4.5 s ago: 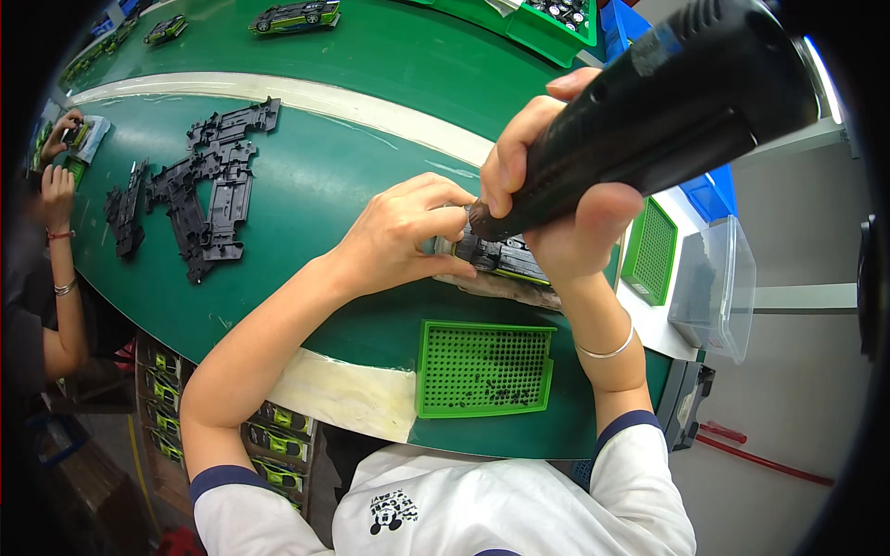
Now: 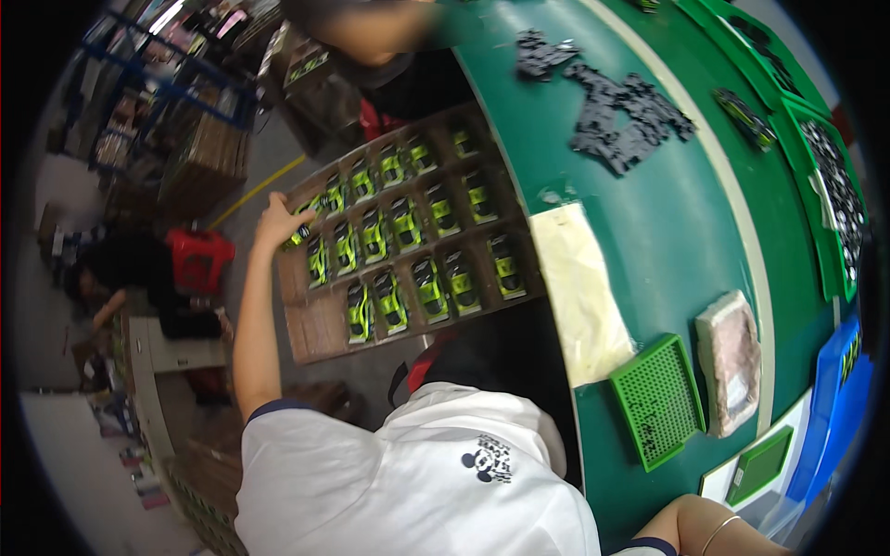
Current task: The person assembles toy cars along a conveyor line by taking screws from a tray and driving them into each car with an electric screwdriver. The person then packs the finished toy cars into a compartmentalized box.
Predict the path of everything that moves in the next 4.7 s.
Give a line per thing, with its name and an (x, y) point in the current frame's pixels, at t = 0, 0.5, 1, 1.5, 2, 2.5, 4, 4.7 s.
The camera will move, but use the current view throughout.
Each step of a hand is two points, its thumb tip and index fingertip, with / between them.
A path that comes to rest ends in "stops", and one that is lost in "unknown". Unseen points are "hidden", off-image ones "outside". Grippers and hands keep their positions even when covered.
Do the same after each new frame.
black electric screwdriver: hidden hidden hidden hidden hidden (770, 504) (824, 461) (776, 499)
lime green toy car: (298, 225) (301, 265) hidden hidden hidden hidden hidden hidden
lime green toy car: (745, 120) (745, 120) (745, 120) (760, 147) (746, 371) (740, 373) (740, 373) (740, 359)
left hand: (318, 213)/(286, 196) (310, 265)/(285, 264) (616, 115)/(622, 96) (742, 149)/(757, 132) (717, 367)/(743, 364) (718, 371)/(740, 363) (711, 373)/(733, 360) (705, 332)/(740, 322)

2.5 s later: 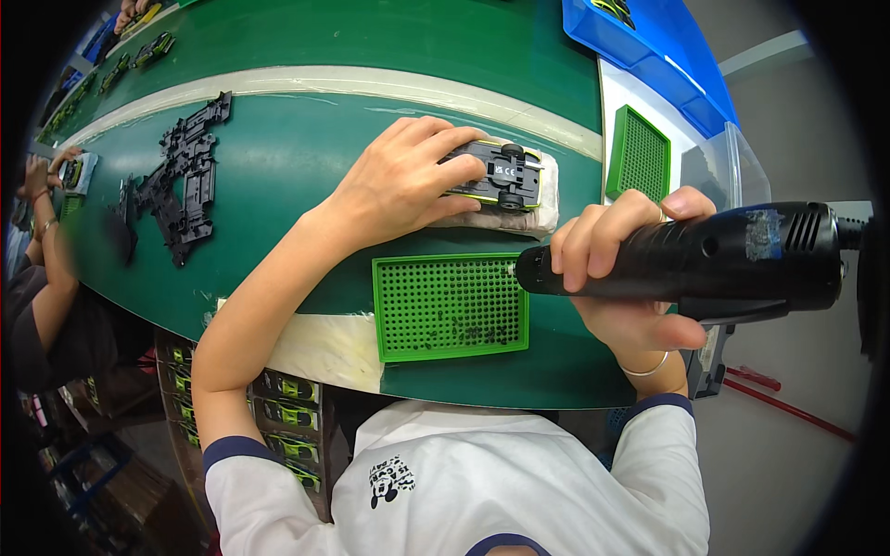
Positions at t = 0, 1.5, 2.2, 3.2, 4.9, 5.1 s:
black electric screwdriver: (684, 260) (699, 114) (685, 247) (711, 221) (720, 263) (707, 255)
lime green toy car: (480, 177) (482, 175) (461, 170) (457, 172) (447, 162) (447, 159)
left hand: (465, 202)/(468, 172) (462, 212)/(459, 178) (408, 202)/(414, 153) (408, 197)/(396, 169) (409, 223)/(407, 147) (409, 225)/(408, 152)
right hand: (702, 382)/(672, 194) (711, 171)/(637, 61) (697, 379)/(659, 183) (769, 434)/(806, 156) (759, 309)/(765, 286) (777, 284)/(769, 289)

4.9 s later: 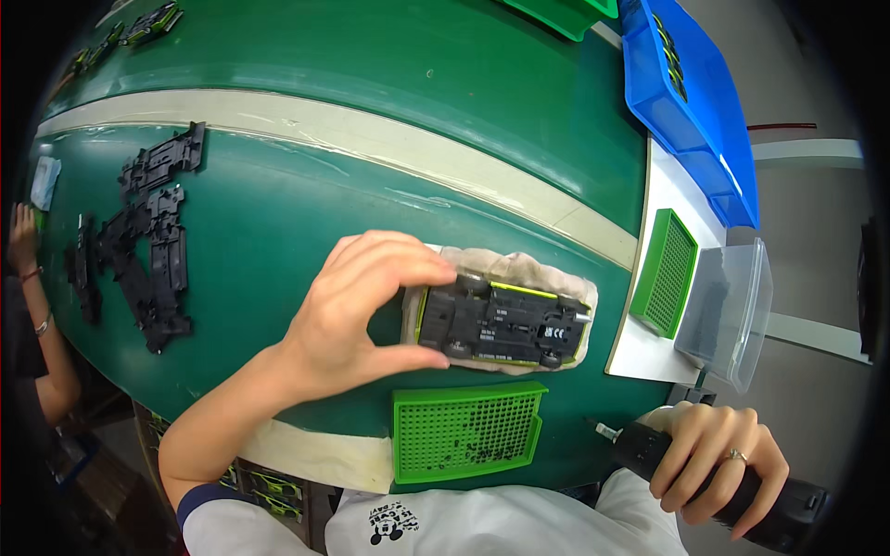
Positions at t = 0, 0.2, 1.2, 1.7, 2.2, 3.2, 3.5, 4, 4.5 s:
black electric screwdriver: (716, 482) (710, 473) (596, 460) (598, 455) (576, 461) (764, 447) (779, 409) (732, 358) (761, 380)
lime green toy car: (501, 324) (504, 327) (502, 340) (505, 335) (501, 330) (503, 313) (506, 314) (574, 350) (702, 395)
left hand: (435, 357)/(448, 279) (435, 362)/(449, 286) (428, 381)/(433, 332) (433, 375)/(433, 310) (427, 365)/(443, 293) (433, 341)/(437, 307) (447, 333)/(457, 256) (538, 344)/(555, 248) (676, 447)/(752, 351)
right hand: (724, 522)/(733, 521) (742, 518)/(733, 529) outside/(636, 550) outside/(632, 544) outside unknown

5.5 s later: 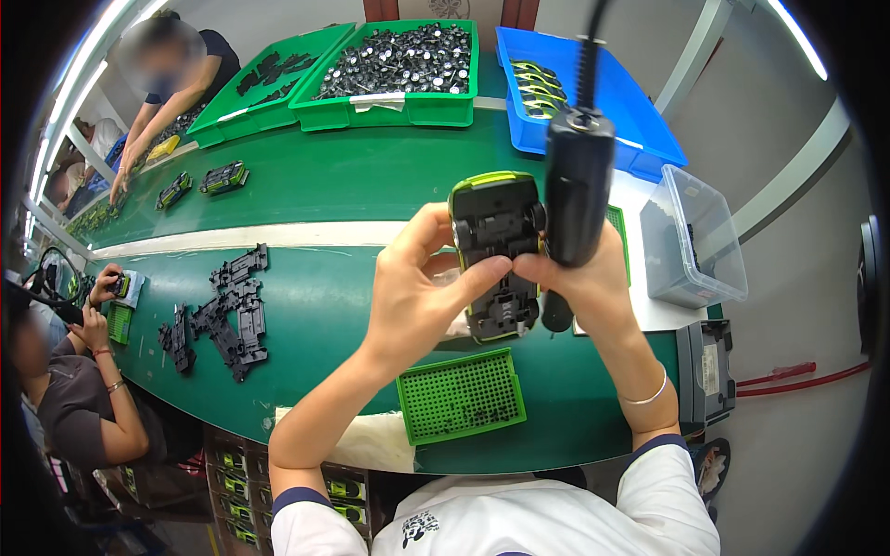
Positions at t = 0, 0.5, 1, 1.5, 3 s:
black electric screwdriver: (574, 208) (500, 235) (625, 173) (473, 209) (368, 198)
lime green toy car: (498, 256) (482, 302) (462, 293) (459, 303) (447, 306)
left hand: (503, 274)/(476, 204) (439, 317)/(447, 276) (428, 324)/(416, 297) (425, 329)/(415, 302) (424, 329)/(404, 311)
right hand: (511, 265)/(537, 222) (496, 295)/(490, 246) (680, 172)/(602, 124) (628, 295)/(457, 97) (364, 256)/(357, 177)

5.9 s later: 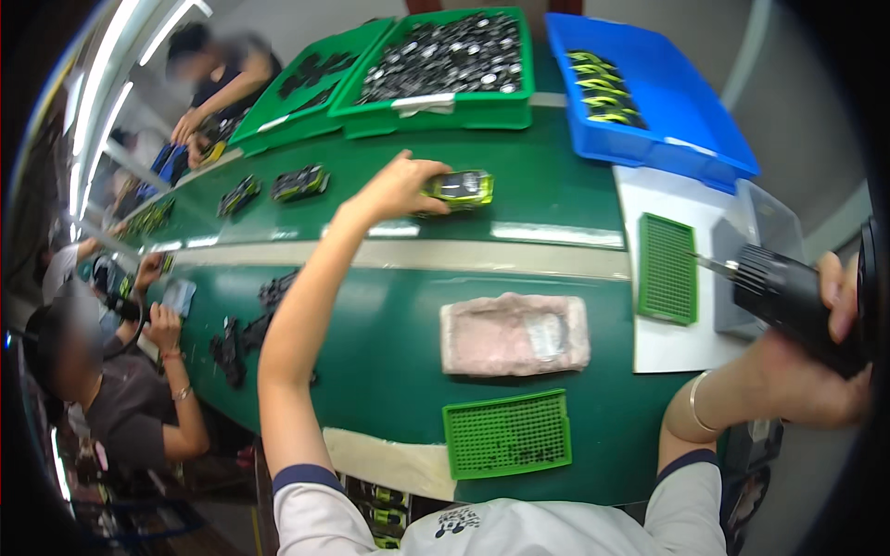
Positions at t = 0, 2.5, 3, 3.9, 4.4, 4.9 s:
black electric screwdriver: hidden hidden (763, 263) (673, 384) (622, 399) (644, 418)
lime green toy car: (299, 182) (299, 182) (329, 180) (527, 314) stops
left hand: (436, 210)/(441, 171) (272, 511)/(269, 518) (312, 206)/(308, 186) (509, 355)/(522, 330) stops

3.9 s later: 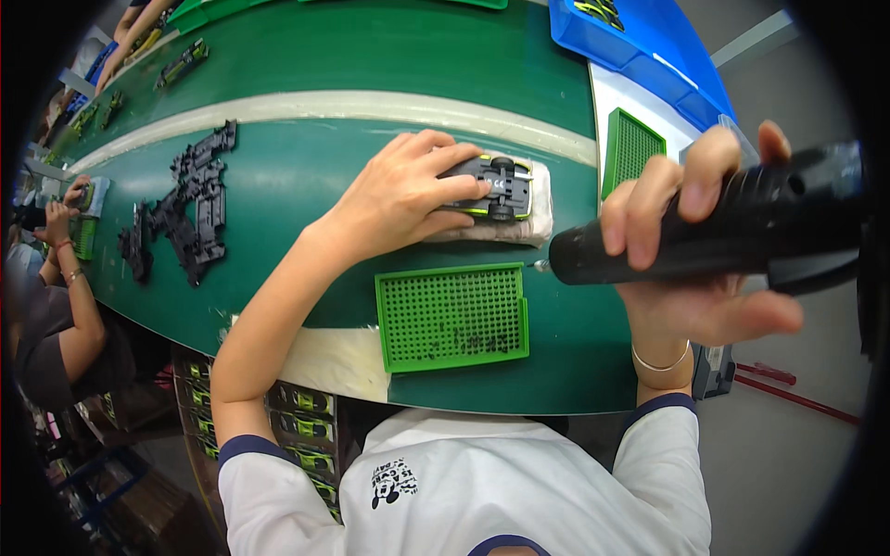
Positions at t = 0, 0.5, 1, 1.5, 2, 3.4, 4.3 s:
black electric screwdriver: (716, 225) (645, 244) (680, 267) (686, 139) (664, 118) (644, 238) (441, 10)
lime green toy car: (473, 188) (472, 194) (473, 191) (473, 191) (474, 191) (453, 185) (454, 198)
left hand: (457, 218)/(477, 187) (462, 222)/(480, 188) (458, 219)/(479, 189) (458, 221)/(478, 193) (459, 222)/(476, 194) (395, 212)/(390, 174) (427, 223)/(404, 192)
right hand: (781, 384)/(767, 108) (644, 354)/(634, 154) (702, 402)/(718, 153) (740, 203)/(672, 48) (690, 167)/(630, 39) (649, 368)/(618, 172) (419, 68)/outside

